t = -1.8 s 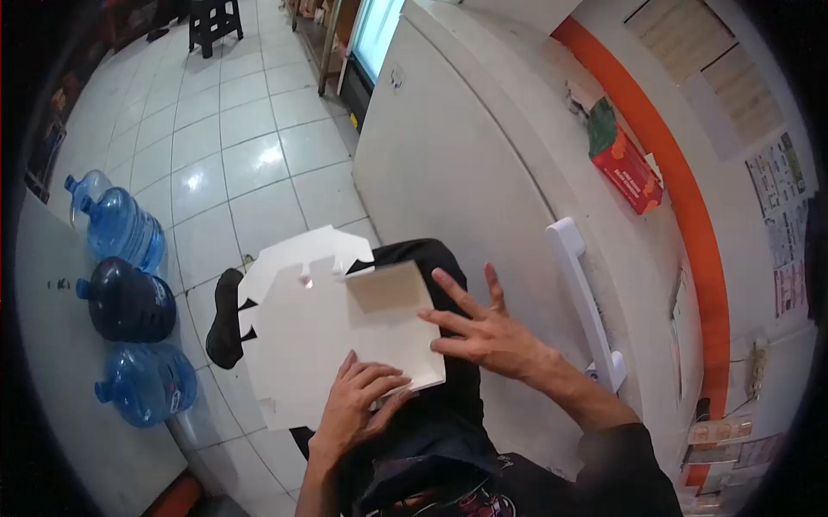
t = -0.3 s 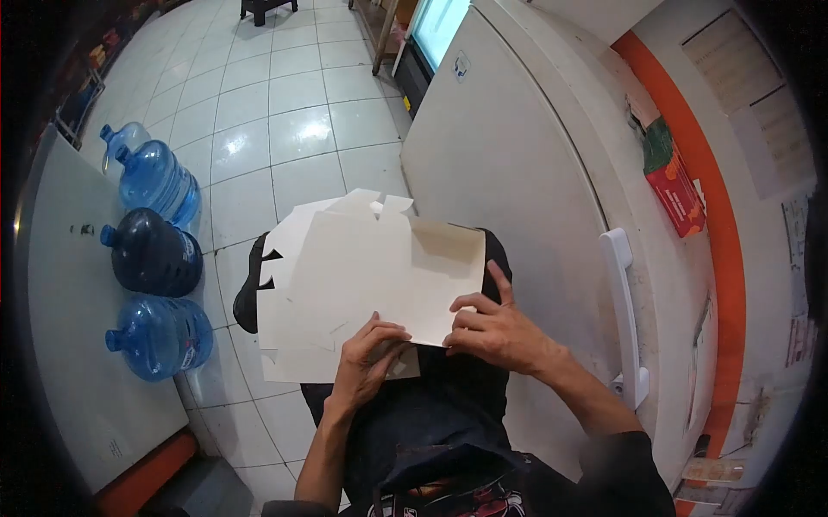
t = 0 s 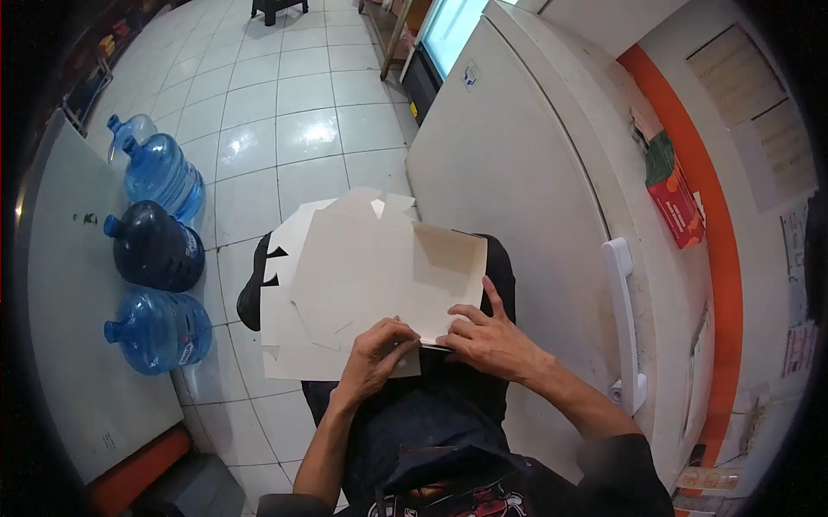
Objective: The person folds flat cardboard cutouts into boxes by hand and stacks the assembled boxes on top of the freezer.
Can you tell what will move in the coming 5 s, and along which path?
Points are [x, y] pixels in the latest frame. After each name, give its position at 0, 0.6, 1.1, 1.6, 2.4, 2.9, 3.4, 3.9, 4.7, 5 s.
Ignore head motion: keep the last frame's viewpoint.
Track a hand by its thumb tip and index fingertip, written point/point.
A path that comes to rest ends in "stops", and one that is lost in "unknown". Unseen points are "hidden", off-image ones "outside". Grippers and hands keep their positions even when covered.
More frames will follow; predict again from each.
white cardboard box with green and red print: [391, 282] [579, 87] [687, 147] [673, 175] stops
white cardboard box with green and red print: [278, 291] [278, 291] [278, 291] [278, 291] [278, 291] [366, 306] [361, 300] [363, 289] [363, 298] [369, 299]
left hand: [414, 345]/[412, 338] [415, 382]/[364, 314] [368, 387]/[372, 325] [374, 393]/[376, 323] [419, 401]/[417, 369] [328, 352]/[286, 342] [325, 365]/[290, 350] [331, 361]/[309, 333] [336, 342]/[327, 335] [338, 352]/[339, 347]
right hand: [453, 349]/[448, 345] [672, 237]/[671, 233] [692, 166]/[692, 155] [688, 166]/[682, 172] [446, 361]/[463, 330] [436, 358]/[460, 322] [438, 356]/[456, 326] [432, 342]/[440, 315] [411, 354]/[419, 313] [423, 325]/[425, 315]

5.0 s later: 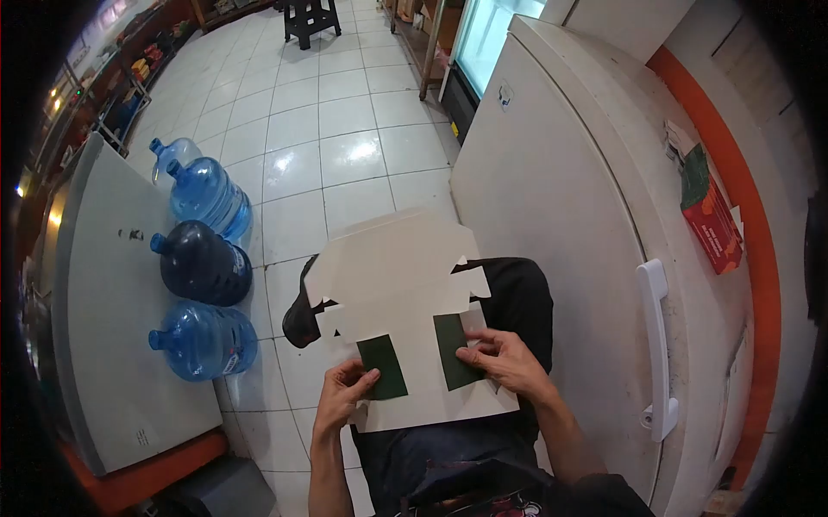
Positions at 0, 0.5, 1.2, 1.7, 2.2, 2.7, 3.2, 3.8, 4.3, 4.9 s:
white cardboard box with green and red print: [409, 323] [421, 329] [434, 292] [423, 303] [422, 309] [417, 308] [420, 301] [422, 304] [413, 307] [416, 315]
left hand: [377, 371]/[379, 367] [388, 368]/[390, 373] [402, 372]/[399, 376] [407, 364]/[404, 357] [403, 368]/[399, 361] [399, 371]/[395, 368] [387, 372]/[386, 370] [399, 374]/[391, 361] [411, 381]/[378, 360] [377, 376]/[369, 352]
right hand: [459, 349]/[463, 339] [477, 322]/[466, 336] [485, 352]/[486, 349] [500, 361]/[503, 346] [498, 354]/[492, 349] [496, 349]/[487, 349] [488, 344]/[486, 338] [489, 351]/[488, 347] [483, 355]/[491, 325] [515, 350]/[507, 315]

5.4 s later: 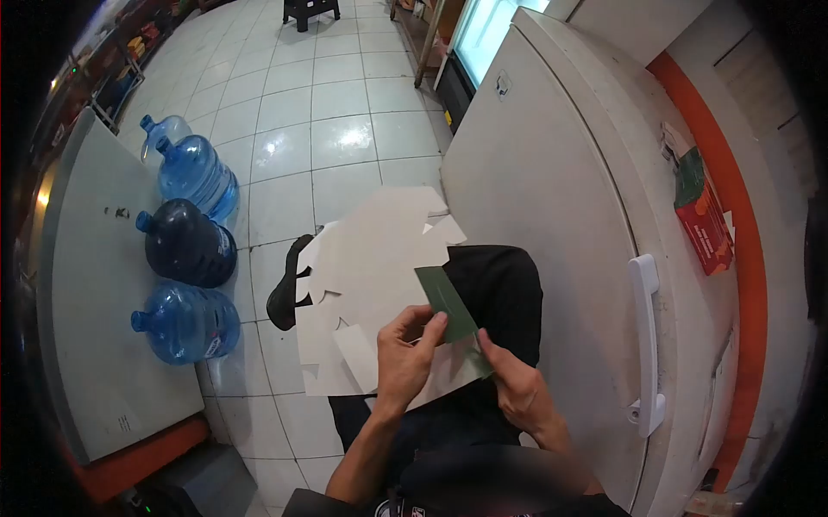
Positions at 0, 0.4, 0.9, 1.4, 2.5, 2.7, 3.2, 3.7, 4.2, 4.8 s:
white cardboard box with green and red print: [395, 291] [384, 284] [366, 295] [369, 287] [370, 275] [364, 284] [410, 283] [445, 286] [455, 282] [462, 285]
left hand: [444, 316]/[445, 313] [445, 327]/[451, 328] [468, 342]/[472, 342] [471, 337]/[478, 333] [470, 338]/[472, 329] [465, 339]/[471, 336] [449, 361]/[458, 338] [431, 367]/[444, 348] [471, 340]/[464, 331] [492, 347]/[490, 340]
right hand: [492, 364]/[484, 330] [488, 351]/[480, 325] [493, 345]/[482, 320] [505, 342]/[491, 318] [490, 346]/[483, 309] [480, 347]/[473, 307] [496, 309]/[496, 284] [492, 417]/[489, 367] [529, 362]/[529, 353] [532, 354]/[537, 346]

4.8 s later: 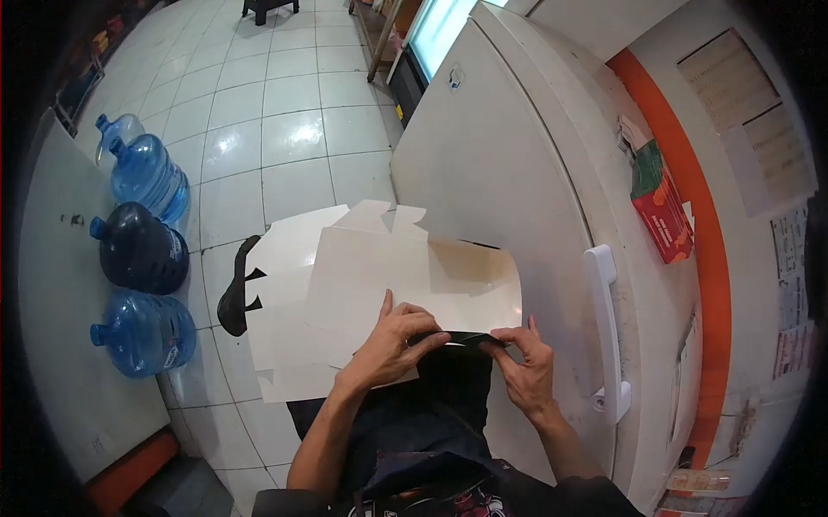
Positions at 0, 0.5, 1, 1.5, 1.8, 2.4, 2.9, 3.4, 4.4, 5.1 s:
white cardboard box with green and red print: [411, 282] [408, 289] [405, 289] [399, 289] [395, 291] [392, 296] [392, 294] [387, 295] [702, 122] [660, 183]
left hand: [445, 344]/[443, 337] [458, 346]/[453, 344] [453, 362]/[446, 350] [441, 358]/[434, 325] [456, 330]/[460, 285] [451, 341]/[472, 304] [452, 341]/[467, 312] [438, 372]/[445, 359] [366, 351]/[333, 316] [365, 350]/[333, 317]
right hand: [488, 349]/[492, 340] [469, 354]/[476, 348] [497, 350]/[478, 324] [509, 303]/[518, 257] [474, 309]/[499, 273] [510, 307]/[497, 295] [471, 369]/[471, 335] [465, 370]/[453, 357] [714, 177]/[716, 166] [672, 171]/[661, 186]

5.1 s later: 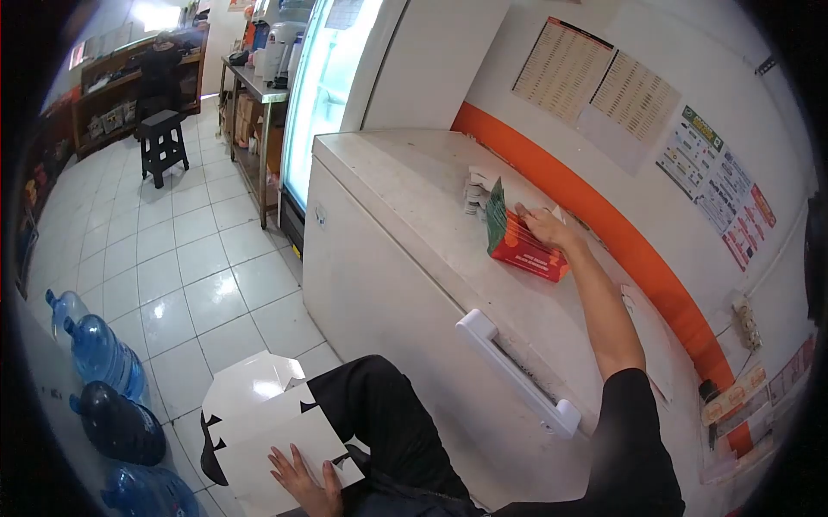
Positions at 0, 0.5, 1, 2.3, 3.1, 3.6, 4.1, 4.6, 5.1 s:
white cardboard box with green and red print: [520, 217] [514, 215] [512, 219] [498, 229] stops
white cardboard box with green and red print: [272, 433] [272, 433] [272, 433] [329, 429] [327, 416] [330, 422] [333, 426] [338, 410] [348, 409]
left hand: [327, 466]/[291, 449] [326, 467]/[291, 451] [343, 476]/[306, 452] [312, 476]/[280, 471] [322, 461]/[311, 452] [314, 451]/[298, 449] [316, 459]/[328, 466] [327, 467]/[330, 472] [324, 474]/[329, 464]
right hand: [516, 206]/[519, 220] [514, 192]/[522, 215] [515, 185]/[519, 189] [397, 427]/[400, 398] [397, 436]/[389, 411] [374, 434]/[380, 419] [379, 413]/[387, 426] [407, 443]/[418, 445] [411, 429]/[418, 431]

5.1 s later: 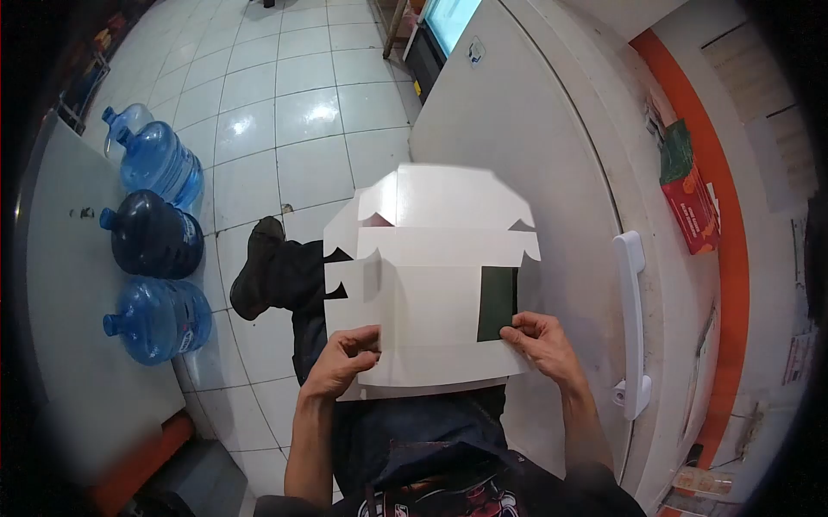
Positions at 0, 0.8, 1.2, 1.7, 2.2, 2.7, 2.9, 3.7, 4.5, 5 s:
white cardboard box with green and red print: [446, 278] [437, 267] [436, 267] [440, 267] [438, 262] [443, 262] [440, 265] [425, 277] [409, 271] [404, 271]
left hand: [384, 352]/[390, 338] [393, 333]/[396, 329] [392, 332]/[394, 330] [388, 332]/[389, 324] [387, 352]/[379, 341] [398, 347]/[385, 334] [399, 349]/[383, 341] [374, 351]/[368, 327] [458, 308]/[463, 306] [468, 315]/[469, 316]
right hand: [502, 330]/[503, 334] [512, 340]/[516, 326] [517, 334]/[512, 324] [494, 338]/[488, 341] [494, 334]/[486, 335] [496, 335]/[489, 341] [494, 338]/[490, 337] [506, 336]/[505, 305] [501, 341]/[502, 316] [491, 335]/[486, 313]

